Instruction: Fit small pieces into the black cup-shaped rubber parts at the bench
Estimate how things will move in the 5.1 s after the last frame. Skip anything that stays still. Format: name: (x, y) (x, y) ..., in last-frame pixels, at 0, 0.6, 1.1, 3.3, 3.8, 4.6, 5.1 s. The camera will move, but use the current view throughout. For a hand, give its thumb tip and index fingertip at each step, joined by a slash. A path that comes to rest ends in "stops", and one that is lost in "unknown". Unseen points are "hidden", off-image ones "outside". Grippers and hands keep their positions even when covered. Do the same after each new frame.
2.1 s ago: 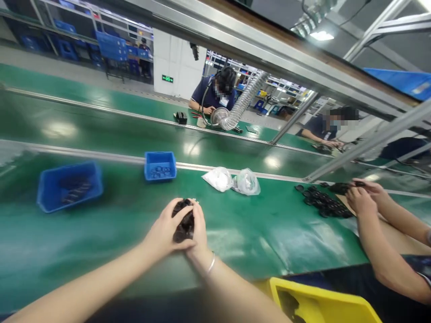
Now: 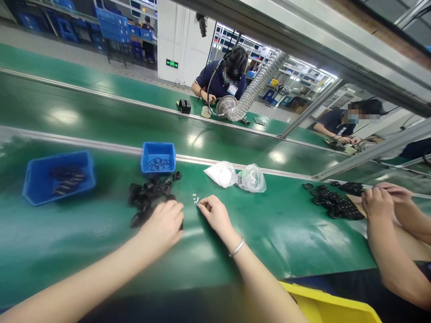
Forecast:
left hand: (182, 227)/(186, 224) (196, 214)/(202, 213) (196, 228)/(200, 215) (199, 230)/(202, 218) stops
right hand: (201, 205)/(200, 206) (201, 204)/(200, 208) (199, 222)/(195, 223) unknown

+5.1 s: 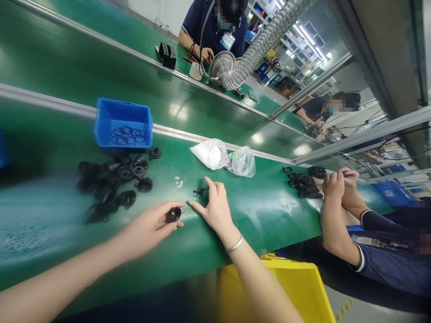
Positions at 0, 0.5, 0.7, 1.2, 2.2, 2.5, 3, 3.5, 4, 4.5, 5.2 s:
left hand: (180, 223)/(187, 208) (180, 224)/(185, 210) (182, 223)/(186, 210) (180, 224)/(185, 210) (176, 226)/(183, 208) (177, 225)/(183, 207) (180, 214)/(187, 209) (181, 213)/(187, 207) (179, 212)/(185, 204) (179, 216)/(186, 207) (176, 222)/(181, 205)
right hand: (191, 202)/(206, 178) (213, 191)/(211, 193) (207, 200)/(205, 200) (204, 202)/(202, 205) (180, 229)/(171, 213) (182, 228)/(173, 210) (193, 220)/(185, 205) (191, 222)/(183, 207) (187, 225)/(179, 209) (185, 226)/(177, 209) (181, 228)/(170, 213)

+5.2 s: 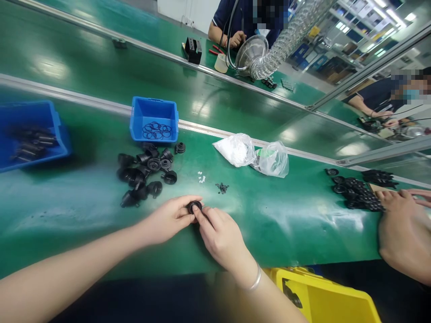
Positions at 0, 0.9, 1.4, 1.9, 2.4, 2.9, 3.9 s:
black rubber cup: (195, 208) (194, 197) (195, 192) (188, 186) (188, 192) (191, 203) (189, 200)
left hand: (198, 216)/(203, 200) (187, 205)/(202, 190) (188, 198)/(205, 187) (192, 194)/(196, 177) (194, 200)/(196, 184) (197, 210)/(201, 195) (192, 209)/(199, 194)
right hand: (203, 223)/(193, 207) (207, 219)/(199, 203) (200, 217)/(195, 203) (198, 200)/(195, 196) (200, 199)/(198, 200) (201, 201)/(198, 203) (196, 216)/(188, 200)

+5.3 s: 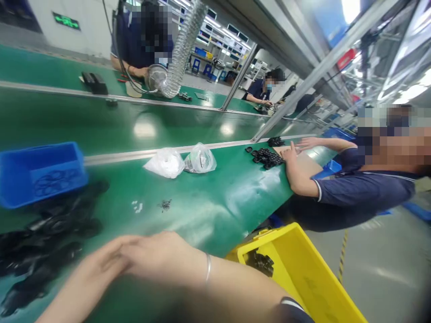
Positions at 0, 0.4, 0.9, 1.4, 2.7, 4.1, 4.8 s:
black rubber cup: hidden hidden hidden (116, 246) (124, 248) stops
left hand: (131, 250)/(140, 236) (116, 237)/(118, 219) (97, 235)/(103, 219) (121, 247)/(127, 232) (127, 257)/(136, 236) stops
right hand: (123, 272)/(123, 252) (210, 192)/(215, 186) (184, 199)/(183, 199) (161, 212)/(161, 215) (136, 241)/(131, 244) (154, 218)/(154, 222) (132, 245)/(125, 248)

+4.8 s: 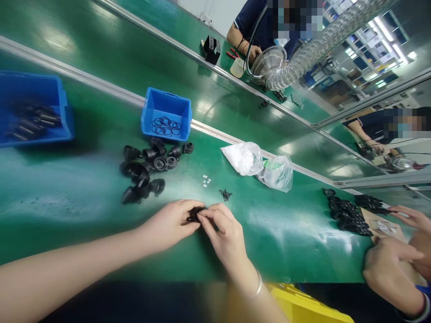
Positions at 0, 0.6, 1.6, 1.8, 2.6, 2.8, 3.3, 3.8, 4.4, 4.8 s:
black rubber cup: (197, 214) (195, 211) (201, 225) (197, 226) hidden hidden hidden hidden hidden hidden
black rubber cup: hidden hidden hidden hidden hidden (194, 209) (199, 222) (199, 219) (197, 215) (197, 211)
left hand: (198, 224)/(208, 210) (196, 221)/(205, 205) (203, 222)/(211, 217) (202, 223)/(210, 212) (182, 203)/(183, 190) (200, 216)/(200, 200) (208, 233)/(206, 215) (206, 230)/(207, 216) (202, 228)/(206, 213) (200, 202)/(206, 217)
right hand: (204, 217)/(199, 216) (199, 229)/(193, 210) (200, 232)/(199, 210) (197, 234)/(196, 215) (250, 205)/(248, 203) (229, 201)/(226, 201) (226, 194)/(221, 193) (212, 188)/(209, 187) (210, 188)/(207, 189) (209, 189)/(206, 190)

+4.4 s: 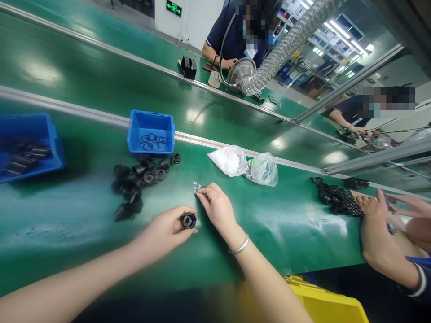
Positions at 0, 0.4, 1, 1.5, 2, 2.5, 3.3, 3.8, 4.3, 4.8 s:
tiny white insert: (196, 192) (194, 194) (201, 209) hidden hidden hidden (190, 220) hidden hidden hidden
left hand: (194, 231)/(197, 217) (188, 208)/(196, 221) (196, 225)/(198, 214) (186, 230)/(197, 214) (185, 231)/(196, 213) (187, 229)/(197, 211) (194, 230)/(198, 213) (193, 229)/(200, 215) (189, 228)/(197, 212) (188, 226)/(195, 209)
right hand: (199, 194)/(197, 195) (198, 195)/(196, 196) (208, 211)/(203, 213) (196, 230)/(191, 223) (194, 231)/(190, 225) (196, 230)/(189, 228) (216, 208)/(215, 211) (196, 219)/(192, 220) (196, 226)/(187, 220) (195, 232)/(187, 215)

